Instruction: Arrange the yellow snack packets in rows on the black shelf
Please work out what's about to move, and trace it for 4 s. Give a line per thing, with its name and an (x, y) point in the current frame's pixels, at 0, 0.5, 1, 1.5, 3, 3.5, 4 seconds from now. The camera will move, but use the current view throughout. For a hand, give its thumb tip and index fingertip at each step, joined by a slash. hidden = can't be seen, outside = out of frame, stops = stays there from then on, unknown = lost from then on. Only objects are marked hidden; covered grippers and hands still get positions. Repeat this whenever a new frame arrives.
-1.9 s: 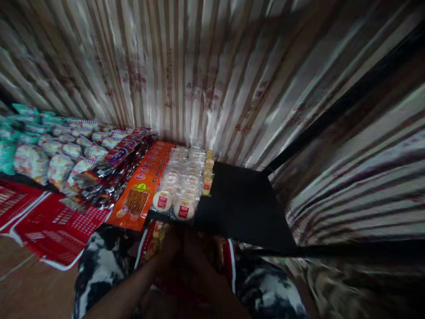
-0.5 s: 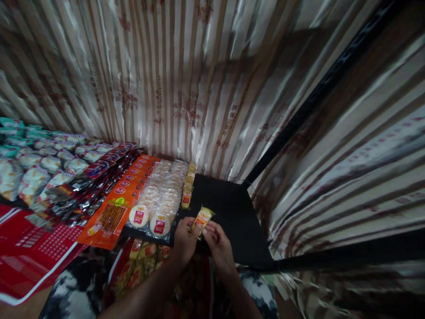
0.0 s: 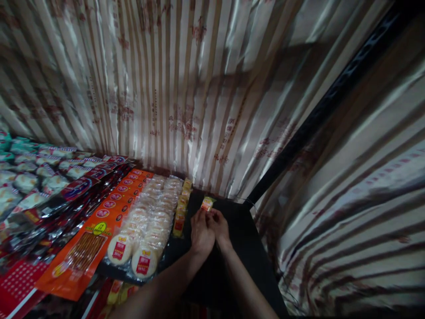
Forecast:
yellow snack packet: (207, 205) (196, 189) (193, 189) stops
yellow snack packet: hidden hidden hidden hidden hidden (174, 292) (192, 268)
left hand: (208, 220)/(206, 211) (200, 199)/(200, 197) unknown
right hand: (208, 213)/(206, 211) (199, 197)/(200, 194) (199, 200)/(197, 197) (199, 273)/(191, 260) outside outside (199, 285)/(200, 272)

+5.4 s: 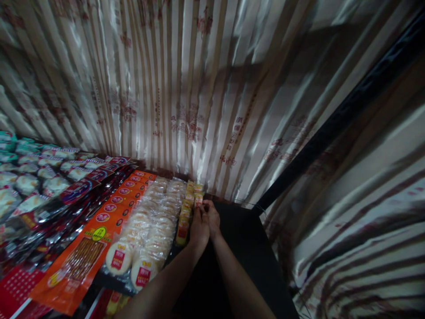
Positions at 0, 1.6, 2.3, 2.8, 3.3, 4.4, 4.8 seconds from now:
yellow snack packet: hidden hidden hidden outside outside (201, 273) (203, 224)
right hand: (201, 205)/(201, 205) outside outside/(177, 316) outside outside/(198, 318) (211, 303)/(208, 274) (204, 238)/(205, 230)

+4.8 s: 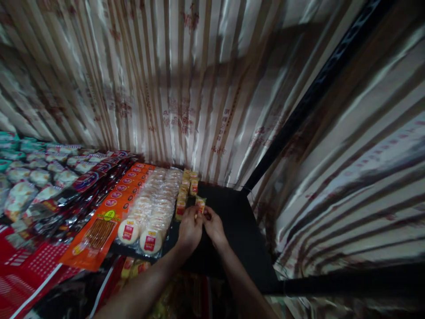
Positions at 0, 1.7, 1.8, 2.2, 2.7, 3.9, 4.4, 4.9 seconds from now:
yellow snack packet: (200, 206) (193, 190) stops
yellow snack packet: hidden hidden (174, 305) (176, 289) (182, 285) (190, 201) stops
right hand: (199, 213)/(200, 207) (189, 311)/(183, 290) (190, 311)/(185, 287) (185, 308)/(183, 293) (196, 286)/(191, 285) (194, 204)/(195, 200) (197, 207)/(198, 206) (153, 305)/(147, 296)

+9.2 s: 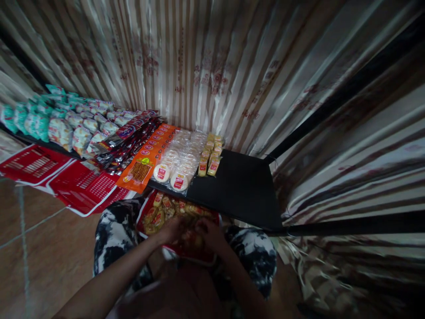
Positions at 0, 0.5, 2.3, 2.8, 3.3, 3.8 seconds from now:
yellow snack packet: (191, 225) (217, 199) (226, 143) stops
left hand: (183, 229)/(187, 228) (206, 203)/(212, 195) unknown
right hand: (198, 230)/(194, 227) (217, 206)/(214, 200) unknown

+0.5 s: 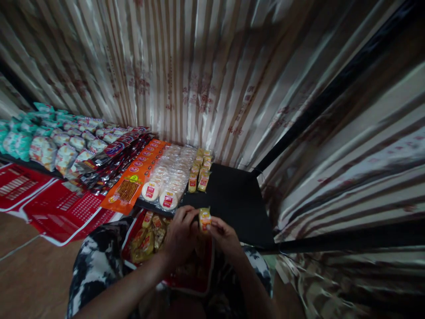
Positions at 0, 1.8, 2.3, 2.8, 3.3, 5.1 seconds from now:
yellow snack packet: (205, 220) (214, 159) stops
yellow snack packet: hidden hidden hidden hidden (193, 242) (215, 167)

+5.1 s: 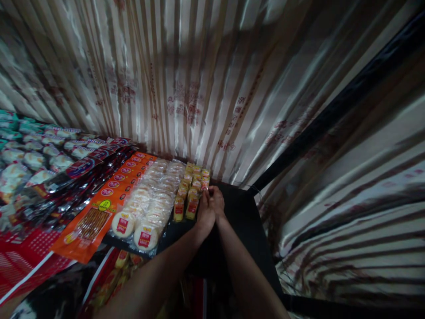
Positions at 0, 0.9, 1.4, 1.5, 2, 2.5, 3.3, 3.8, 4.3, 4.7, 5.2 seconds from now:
yellow snack packet: hidden hidden outside outside (194, 286) (215, 274) (215, 220) (206, 193) (206, 196) (204, 195) (199, 203)
left hand: (212, 199)/(212, 193) outside outside/(182, 316) outside/(185, 308) (187, 292)/(188, 259) (209, 261)/(211, 250) (209, 243)/(202, 227) (211, 220)/(207, 206) (208, 228)/(206, 216) (206, 239)/(208, 229) (168, 300)/(179, 299)
right hand: (206, 191)/(208, 190) outside outside (201, 318)/(194, 315) (209, 277)/(208, 267) (216, 293)/(213, 288) (213, 222)/(215, 217) (207, 198)/(210, 192) (207, 202)/(209, 194) (205, 200)/(207, 194) (186, 269)/(183, 263)

